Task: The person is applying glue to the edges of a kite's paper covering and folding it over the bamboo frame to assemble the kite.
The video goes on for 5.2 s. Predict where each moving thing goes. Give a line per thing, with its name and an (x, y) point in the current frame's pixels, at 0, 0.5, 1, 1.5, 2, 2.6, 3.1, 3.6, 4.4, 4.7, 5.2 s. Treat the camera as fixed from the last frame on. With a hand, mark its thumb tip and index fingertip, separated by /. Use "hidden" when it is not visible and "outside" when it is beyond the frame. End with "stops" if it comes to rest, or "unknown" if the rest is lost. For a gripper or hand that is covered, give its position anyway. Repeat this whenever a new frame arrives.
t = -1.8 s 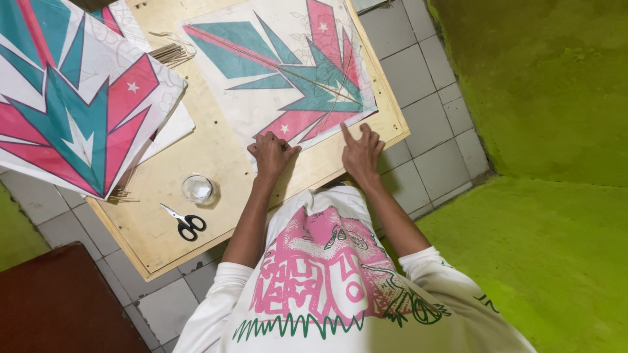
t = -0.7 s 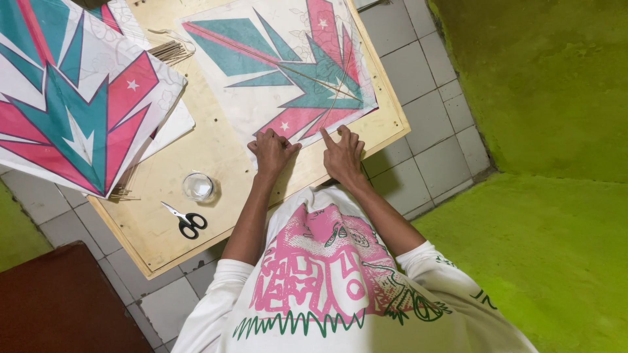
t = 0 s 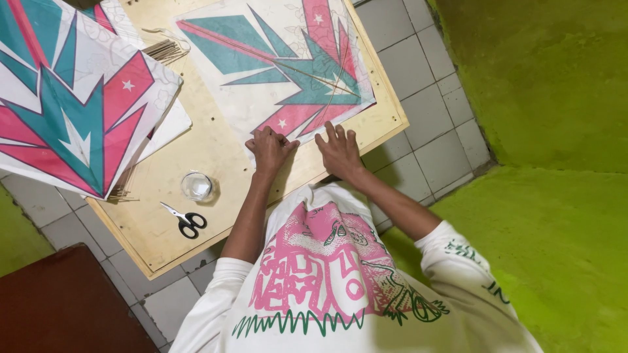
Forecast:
left hand: (298, 144)/(286, 148) (299, 143)/(286, 149) (298, 143)/(285, 148) (298, 143)/(286, 148) (299, 144)/(285, 149) (298, 144)/(286, 149) (297, 144)/(283, 150) (274, 154)/(263, 161) (301, 162)/(301, 144) (307, 150)/(295, 136) (303, 142)/(295, 144)
right hand: (328, 146)/(319, 137) (343, 147)/(330, 131) (331, 151)/(325, 128) (316, 150)/(317, 133) (315, 148)/(319, 128) (351, 122)/(356, 107) (327, 141)/(330, 125) (325, 141)/(327, 126) (306, 151)/(310, 132) (310, 149)/(317, 126) (311, 152)/(316, 132)

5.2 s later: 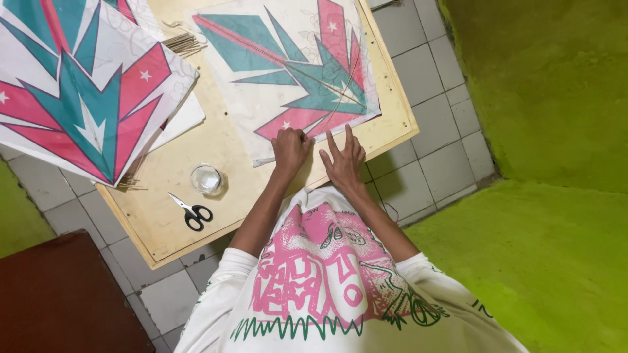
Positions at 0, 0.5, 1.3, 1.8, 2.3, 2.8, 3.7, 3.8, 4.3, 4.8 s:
kite with translucent patterned paper and exposed bamboo frame: (290, 68) (291, 67) (289, 68) (289, 67) (292, 68) (288, 69) (291, 76) (294, 78) (302, 79) (298, 86)
left hand: (312, 141)/(305, 143) (310, 139)/(302, 144) (310, 141)/(300, 145) (310, 140)/(300, 143) (280, 161)/(272, 145) (276, 173)/(257, 148) (271, 178)/(269, 172) (277, 180)/(278, 174) (269, 192)/(265, 186) (235, 212)/(229, 203)
right hand: (321, 151)/(327, 132) (328, 144)/(330, 129) (344, 137)/(349, 122) (322, 156)/(323, 140) (351, 137)/(358, 119) (355, 133)/(374, 114) (341, 137)/(353, 116) (332, 142)/(340, 119) (221, 191)/(214, 177) (222, 186)/(218, 175)

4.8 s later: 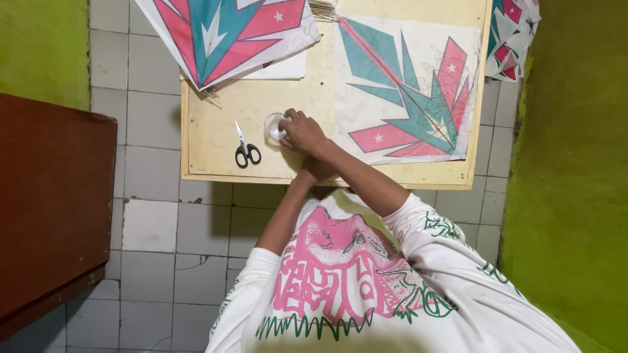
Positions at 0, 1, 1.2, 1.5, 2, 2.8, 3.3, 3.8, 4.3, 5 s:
small clear glass of glue: (280, 128) (294, 136) (295, 137) (296, 137) (303, 135) (305, 137) (309, 133) stops
left hand: (285, 167)/(282, 157) (348, 169)/(339, 156) (346, 171)/(337, 161) (347, 169)/(333, 151) (349, 164)/(337, 146) (340, 166)/(330, 167) (362, 169)/(354, 161) (357, 160)/(348, 159) (369, 157)/(360, 157) (373, 190)/(372, 177)
right hand: (281, 140)/(283, 130) (304, 145)/(300, 140) (310, 147)/(306, 135) (299, 153)/(300, 140) (307, 149)/(305, 138) (313, 150)/(310, 135) (384, 178)/(403, 159) (374, 183)/(388, 156) stops

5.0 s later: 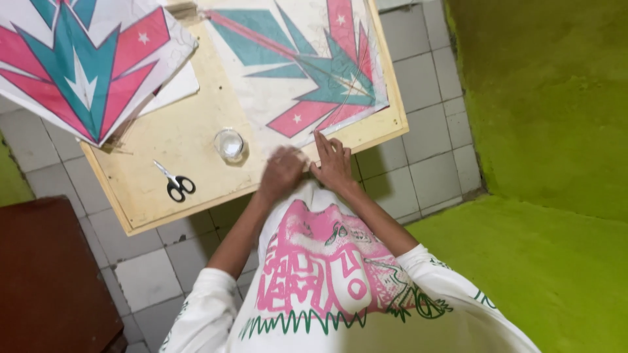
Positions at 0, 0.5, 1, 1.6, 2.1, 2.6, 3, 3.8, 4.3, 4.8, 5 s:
left hand: (314, 171)/(308, 159) (317, 183)/(310, 154) (305, 175)/(279, 150) (307, 178)/(299, 147) (281, 185)/(282, 152) (282, 186)/(282, 152) (282, 186)/(282, 152) (282, 184)/(281, 151) (282, 184)/(281, 152) (296, 149)/(290, 140) (301, 145)/(294, 140)
right hand: (313, 164)/(315, 131) (312, 163)/(316, 130) (312, 163)/(315, 130) (312, 161)/(319, 125) (311, 149)/(324, 128) (300, 152)/(310, 138) (309, 145)/(321, 131) (313, 142)/(323, 128) (294, 156)/(306, 141) (308, 153)/(313, 134) (311, 158)/(312, 139)

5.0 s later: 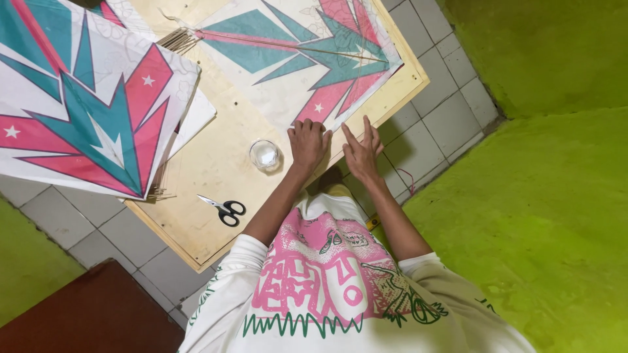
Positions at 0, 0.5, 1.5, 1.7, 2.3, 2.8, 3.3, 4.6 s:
left hand: (330, 134)/(321, 132) (329, 133)/(321, 134) (324, 164)/(321, 152) (321, 169)/(317, 151) (321, 175)/(315, 153) stops
right hand: (346, 144)/(341, 125) (340, 144)/(331, 127) (334, 149)/(326, 128) (334, 148)/(328, 123) (334, 148)/(326, 127) (338, 144)/(334, 122) (345, 126)/(342, 111) (350, 122)/(353, 103)

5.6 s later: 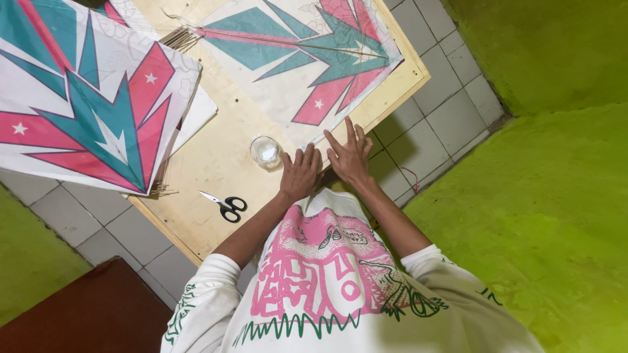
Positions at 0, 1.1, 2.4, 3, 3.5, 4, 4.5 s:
left hand: (323, 174)/(317, 151) (322, 174)/(317, 151) (320, 173)/(316, 151) (325, 180)/(317, 163) (320, 175)/(309, 177) (322, 174)/(313, 152) (322, 176)/(314, 155)
right hand: (330, 149)/(325, 133) (327, 145)/(328, 129) (328, 140)/(328, 124) (276, 168)/(273, 152) (277, 159)/(277, 152) (304, 150)/(306, 120) (321, 159)/(323, 136)

